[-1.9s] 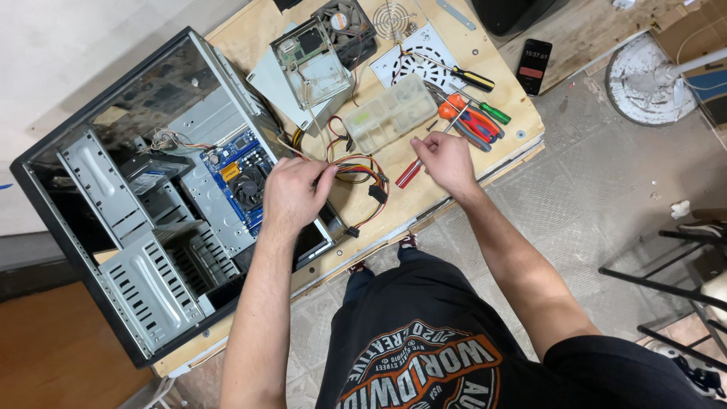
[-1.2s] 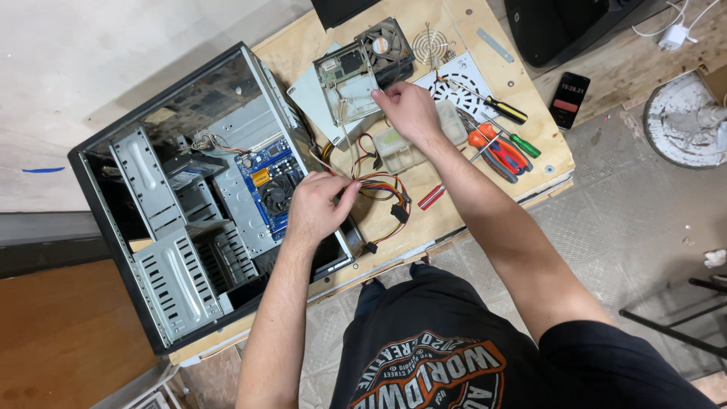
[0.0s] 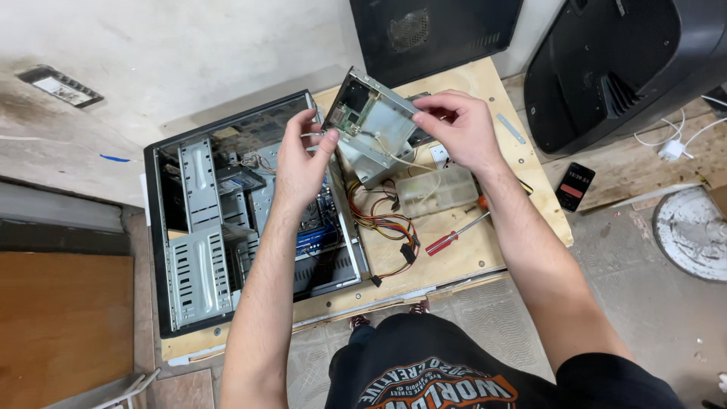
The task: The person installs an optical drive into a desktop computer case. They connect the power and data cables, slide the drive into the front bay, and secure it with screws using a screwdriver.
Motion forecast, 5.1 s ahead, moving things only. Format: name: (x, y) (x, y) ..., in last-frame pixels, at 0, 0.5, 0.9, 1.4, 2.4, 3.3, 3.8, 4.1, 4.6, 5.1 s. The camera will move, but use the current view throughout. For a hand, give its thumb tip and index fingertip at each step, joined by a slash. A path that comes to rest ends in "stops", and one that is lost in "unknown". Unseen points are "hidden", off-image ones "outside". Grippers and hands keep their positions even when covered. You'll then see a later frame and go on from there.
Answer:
silver metal drive unit with attached beige cable: (370, 117) (307, 185) (154, 269) (50, 378) (52, 318) (24, 284) (34, 280) (37, 268) (53, 262) (56, 254)
left hand: (336, 131)/(312, 114) (312, 181)/(299, 158) (180, 261)/(171, 238) (84, 361)/(78, 332) (80, 312)/(73, 302) (59, 285)/(52, 276) (70, 283)/(66, 273) (70, 272)/(66, 262) (84, 264)/(82, 254) (86, 256)/(81, 246)
right hand: (417, 115)/(417, 102) (344, 130)/(338, 115) (251, 210)/(238, 171) (178, 282)/(183, 248) (138, 209)/(135, 213) (123, 275)/(130, 273) (159, 269)/(159, 270) (173, 250)/(177, 250) (179, 248)/(177, 243) (179, 262)/(181, 257)

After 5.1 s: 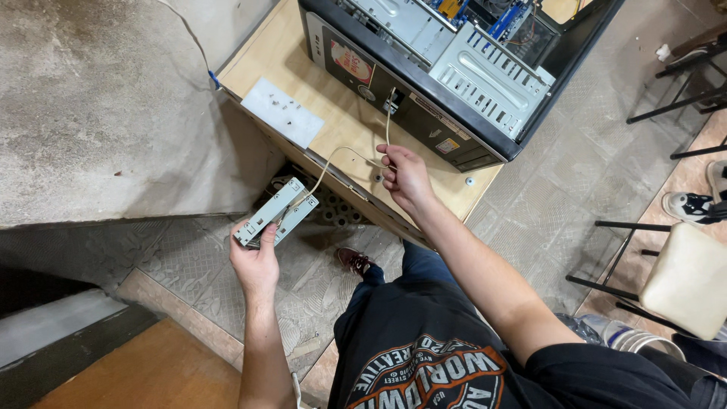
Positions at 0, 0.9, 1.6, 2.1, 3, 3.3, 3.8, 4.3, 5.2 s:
silver metal drive unit with attached beige cable: (276, 215) (299, 200) (327, 184) (341, 158) (357, 149) (361, 145) (366, 136) (372, 125) (379, 119)
left hand: (275, 223)/(254, 221) (298, 210)/(281, 205) (320, 198)/(309, 188) (336, 171)/(324, 160) (353, 159)/(340, 155) (358, 155)/(347, 150) (363, 153)/(351, 147) (366, 141)/(357, 133) (377, 129)/(367, 120)
right hand: (388, 148)/(379, 147) (391, 117)/(382, 118) (386, 114)/(376, 118) (438, 121)/(428, 120) outside (423, 31)/(416, 30) outside outside outside

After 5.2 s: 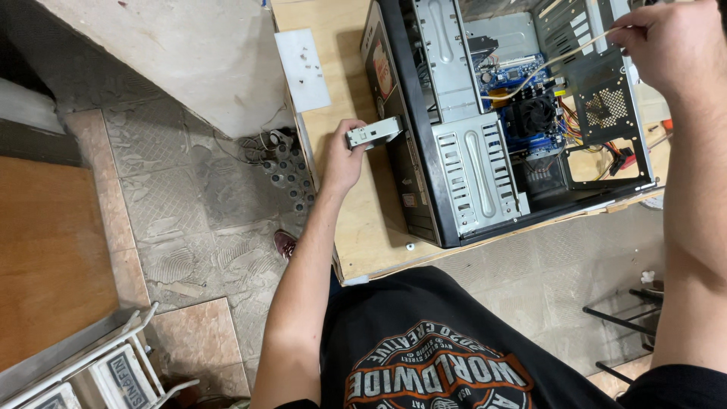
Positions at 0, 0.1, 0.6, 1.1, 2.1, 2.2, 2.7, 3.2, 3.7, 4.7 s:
silver metal drive unit with attached beige cable: (375, 134) (381, 130) (380, 125) (385, 127) (398, 126) (399, 127) (397, 127) (397, 130) (393, 127) (272, 159)
left hand: (367, 141)/(364, 126) (374, 139)/(374, 123) (369, 132)/(363, 109) (381, 139)/(372, 114) (395, 137)/(393, 119) (395, 140)/(393, 120) (396, 145)/(398, 122) (393, 143)/(394, 128) (388, 138)/(388, 117) (242, 155)/(236, 149)
right hand: (612, 31)/(619, 26) (611, 30)/(622, 32) (631, 27)/(630, 26) (627, 27)/(628, 27) (477, 100)/(474, 93) (476, 101)/(475, 93) (471, 101)/(473, 94) (471, 100)/(469, 89) (474, 98)/(468, 83) (461, 113)/(461, 107)

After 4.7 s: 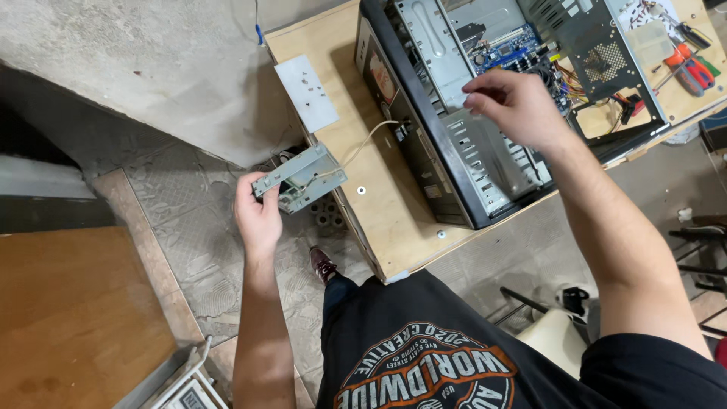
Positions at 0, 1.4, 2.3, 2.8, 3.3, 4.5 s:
silver metal drive unit with attached beige cable: (300, 180) (223, 228) (250, 206) (256, 206) (261, 207) (301, 188)
left hand: (274, 182)/(267, 178) (198, 227)/(205, 215) (225, 213)/(235, 213) (235, 207)/(248, 202) (241, 208)/(257, 201) (255, 200)/(291, 188)
right hand: (467, 99)/(465, 93) (338, 182)/(341, 176) (362, 158)/(360, 157) (370, 165)/(370, 163) (377, 166)/(375, 167) (368, 145)/(397, 135)

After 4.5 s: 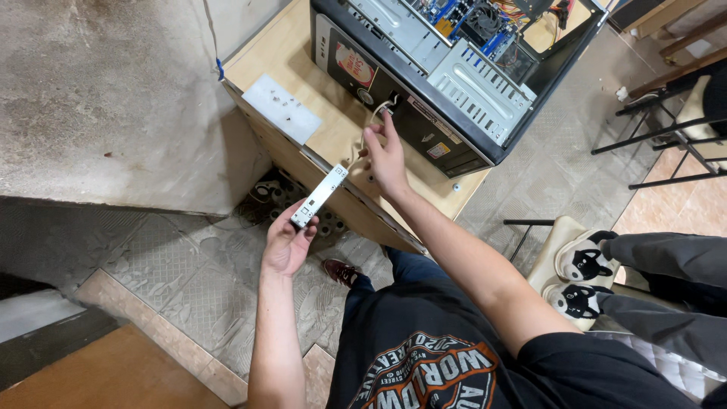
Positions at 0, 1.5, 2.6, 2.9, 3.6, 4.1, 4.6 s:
silver metal drive unit with attached beige cable: (319, 197) (345, 166) (371, 124) (380, 113) (385, 101) hidden hidden
left hand: (285, 224)/(307, 202) (353, 194)/(335, 185) (372, 137)/(348, 128) (385, 124)/(361, 109) (391, 110)/(366, 89) (393, 110)/(384, 98) (391, 114)/(375, 97)
right hand: (366, 130)/(385, 111) (448, 59)/(438, 58) outside outside outside (441, 35)/(427, 31) (439, 36)/(422, 31)

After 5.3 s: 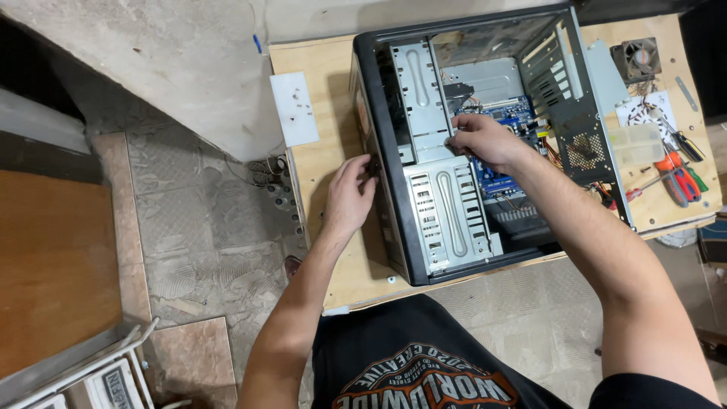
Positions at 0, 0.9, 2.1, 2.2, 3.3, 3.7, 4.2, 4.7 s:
silver metal drive unit with attached beige cable: (374, 167) hidden hidden hidden (337, 173) (310, 186) (338, 192) (344, 177)
left hand: (372, 181)/(368, 157) (373, 171)/(368, 156) (411, 140)/(405, 128) (383, 153)/(374, 118) (329, 185)/(318, 174) (276, 176)/(256, 157) (319, 206)/(308, 180) (309, 189)/(326, 171)
right hand: (449, 140)/(443, 131) (447, 138)/(445, 125) (440, 143)/(433, 129) (440, 141)/(434, 126) (497, 160)/(492, 151) (493, 163)/(486, 157) (517, 135)/(510, 138) (526, 132)/(522, 129)

